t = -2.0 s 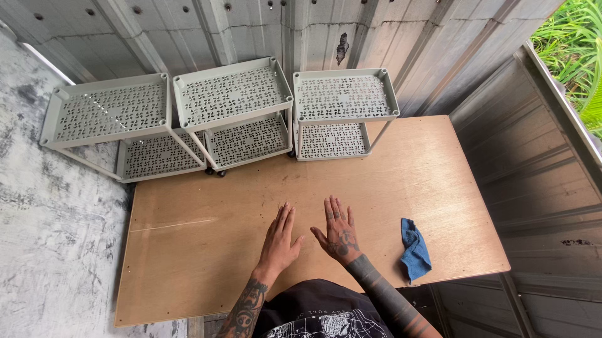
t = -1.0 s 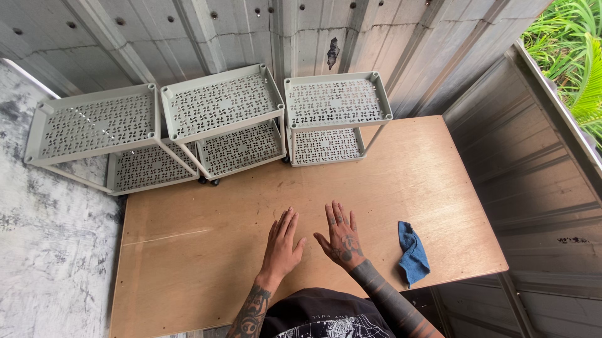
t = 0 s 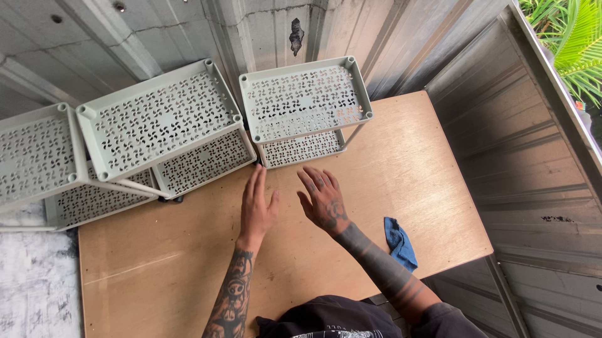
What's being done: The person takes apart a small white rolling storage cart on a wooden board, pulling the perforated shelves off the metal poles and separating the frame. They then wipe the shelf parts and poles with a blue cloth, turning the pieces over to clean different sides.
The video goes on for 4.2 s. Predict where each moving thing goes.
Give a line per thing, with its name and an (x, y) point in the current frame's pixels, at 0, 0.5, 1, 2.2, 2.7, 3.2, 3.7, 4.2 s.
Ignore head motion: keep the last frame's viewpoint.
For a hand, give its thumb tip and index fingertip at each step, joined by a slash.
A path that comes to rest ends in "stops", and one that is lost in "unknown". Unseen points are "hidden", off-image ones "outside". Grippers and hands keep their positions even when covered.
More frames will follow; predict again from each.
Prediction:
white perforated top shelf tray: (306, 100) (306, 104) (340, 142) (348, 217) (350, 214) (352, 213) (354, 211) (348, 211)
white cart base tray with attached poles: (301, 147) (301, 151) (301, 189) (245, 257) (248, 254) (249, 254) (248, 250) (244, 250)
white metal pole: (355, 135) (353, 141) (377, 184) (305, 274) (308, 268) (311, 268) (312, 264) hidden
left hand: (278, 189)/(261, 166) (270, 160)/(261, 149) (286, 185)/(288, 175) (349, 247)/(344, 238) (353, 246)/(348, 239) (352, 245)/(347, 238) (359, 246)/(343, 247) (349, 227)/(335, 216)
right hand: (300, 192)/(300, 169) (284, 149)/(277, 137) (316, 180)/(311, 170) (356, 239)/(354, 224) (356, 236)/(353, 233) (357, 236)/(357, 234) (359, 233)/(359, 232) (349, 218)/(344, 201)

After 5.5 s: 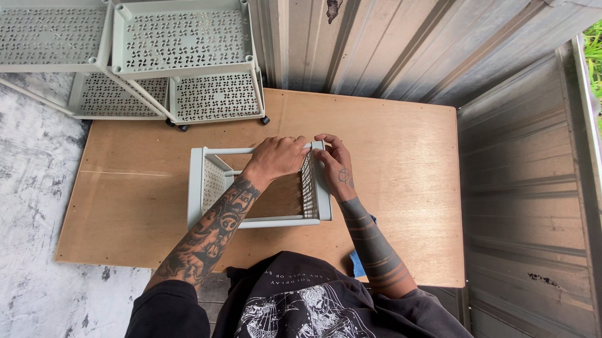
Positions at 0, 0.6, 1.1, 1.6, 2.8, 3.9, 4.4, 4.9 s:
white perforated top shelf tray: (317, 182) (318, 182) (316, 189) (325, 173) (325, 200) (331, 207) (329, 203) (332, 175)
white cart base tray with attached poles: (206, 184) (208, 184) (203, 188) (229, 171) (232, 183) (232, 198) (224, 190) (227, 161)
white metal pole: hidden hidden hidden (281, 115) (282, 143) (279, 150) (273, 155) (270, 201)
white metal pole: hidden hidden hidden (285, 151) (281, 155) (280, 166) (278, 141) (283, 132)
left hand: (307, 150)/(300, 146) (308, 152)/(298, 149) (307, 149)/(296, 145) (303, 220)/(302, 213) (320, 148)/(316, 146) (320, 149)/(312, 150) (317, 158)/(312, 151) (311, 215)/(315, 202)
right hand: (318, 151)/(316, 139) (319, 149)/(317, 140) (319, 153)/(315, 144) (321, 221)/(323, 209) (325, 153)/(326, 143) (332, 152)/(330, 149) (334, 163)/(335, 153) (332, 217)/(333, 208)

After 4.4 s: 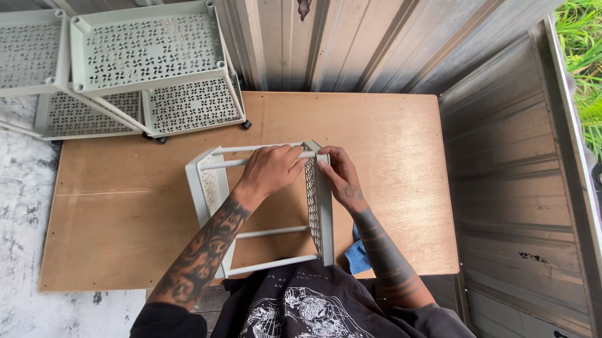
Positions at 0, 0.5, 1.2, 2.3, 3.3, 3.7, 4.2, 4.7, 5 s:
white perforated top shelf tray: (320, 204) (320, 177) (316, 171) (338, 178) (348, 196) (380, 162) (402, 157) (393, 142) (390, 128)
white cart base tray with attached poles: (211, 202) (211, 171) (207, 161) (210, 164) (228, 176) stops
white metal pole: (258, 161) (259, 208) (261, 194) (259, 198) (283, 202) stops
white metal pole: (262, 146) (265, 137) (264, 128) (265, 129) (281, 129) stops
left hand: (303, 161)/(298, 154) (303, 220)/(305, 206) (312, 133)/(311, 128) (318, 136)/(309, 134) (323, 173)/(327, 148) (375, 240)/(384, 228) (386, 182)/(399, 164) (373, 170)/(376, 167) (380, 159)/(384, 155)
right hand: (321, 163)/(321, 152) (324, 218)/(325, 209) (316, 148)/(325, 116) (326, 148)/(332, 134) (337, 180)/(344, 154) (361, 203)/(362, 182) (411, 208)/(403, 202) (420, 179)/(419, 174) (421, 160)/(415, 153)

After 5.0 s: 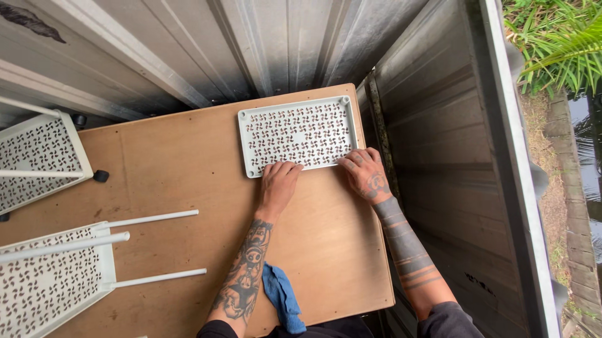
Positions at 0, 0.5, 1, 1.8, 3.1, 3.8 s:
white perforated top shelf tray: (298, 136) (301, 131) (296, 122) stops
white cart base tray with attached poles: (47, 282) (47, 282) (47, 282) (32, 268) (51, 231) (51, 233)
white metal pole: outside outside outside outside (116, 278) (110, 288)
left hand: (298, 173)/(302, 167) (301, 170)/(307, 161) (292, 198)/(288, 178) outside (3, 289)/outside (3, 286)/outside
right hand: (350, 168)/(340, 161) (350, 158)/(343, 152) (339, 179)/(329, 166) outside (77, 297)/(41, 292) (39, 318)/(63, 299)

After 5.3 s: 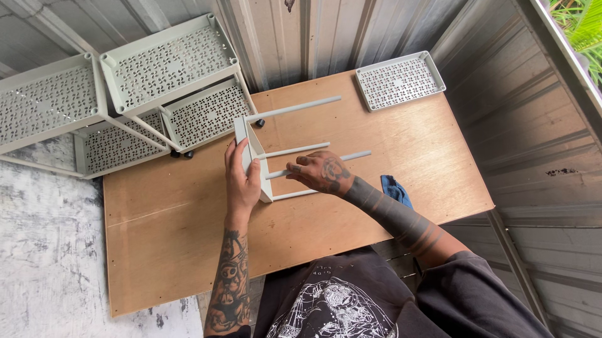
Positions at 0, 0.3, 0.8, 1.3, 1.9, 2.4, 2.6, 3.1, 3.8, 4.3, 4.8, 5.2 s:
white cart base tray with attached poles: (252, 158) (251, 157) (255, 157) (271, 163) (271, 163) (271, 163) (271, 163) (271, 163) (256, 158) (254, 163) (258, 159) (259, 158)
white metal pole: (319, 165) (327, 164) (340, 163) (383, 149) (394, 116) (390, 121) (392, 121) hidden hidden hidden hidden hidden
white metal pole: (293, 108) (293, 108) (293, 108) (293, 108) (293, 108) (293, 108) (293, 108) (293, 108) (303, 116) (307, 122) (310, 116) (314, 119)
left hand: (255, 159)/(246, 140) (260, 160)/(242, 140) (263, 161)/(240, 144) (367, 151)/(369, 138) (381, 120)/(381, 116) (379, 123)/(380, 120) (382, 120)/(382, 116) (413, 85)/(414, 79) (249, 114)/(249, 109) (254, 120)/(260, 122) (261, 115)/(264, 118) (262, 114)/(266, 116)
right hand: (289, 180)/(291, 170) (300, 176)/(302, 167) (314, 171)/(319, 164) (371, 160)/(361, 151) (402, 118)/(398, 113) (406, 118)/(399, 116) (409, 116)/(400, 114) (402, 81)/(396, 70) (256, 126)/(271, 134) (263, 132)/(271, 132) (278, 125)/(284, 134) (284, 126)/(290, 121)

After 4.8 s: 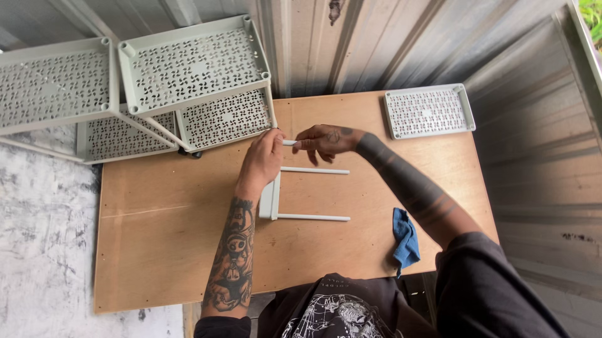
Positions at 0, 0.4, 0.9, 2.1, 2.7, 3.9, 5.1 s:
white cart base tray with attached poles: (271, 183) (272, 182) (274, 182) (274, 179) (276, 178) (280, 207) (362, 192)
white metal pole: (332, 144) (336, 147) (336, 150) (334, 152) (340, 149) (356, 163) (430, 155)
left hand: (280, 136)/(283, 138) (282, 135)/(285, 136) (282, 135)/(286, 137) (282, 135)/(286, 135) (286, 131)/(289, 133) (234, 195)/(229, 182) (420, 161)/(426, 148)
right hand: (296, 149)/(302, 157) (303, 150)/(310, 144) (300, 149)/(308, 145) (309, 151)/(316, 152) (322, 150)/(330, 146) (339, 167)/(345, 163) (432, 162)/(421, 154)

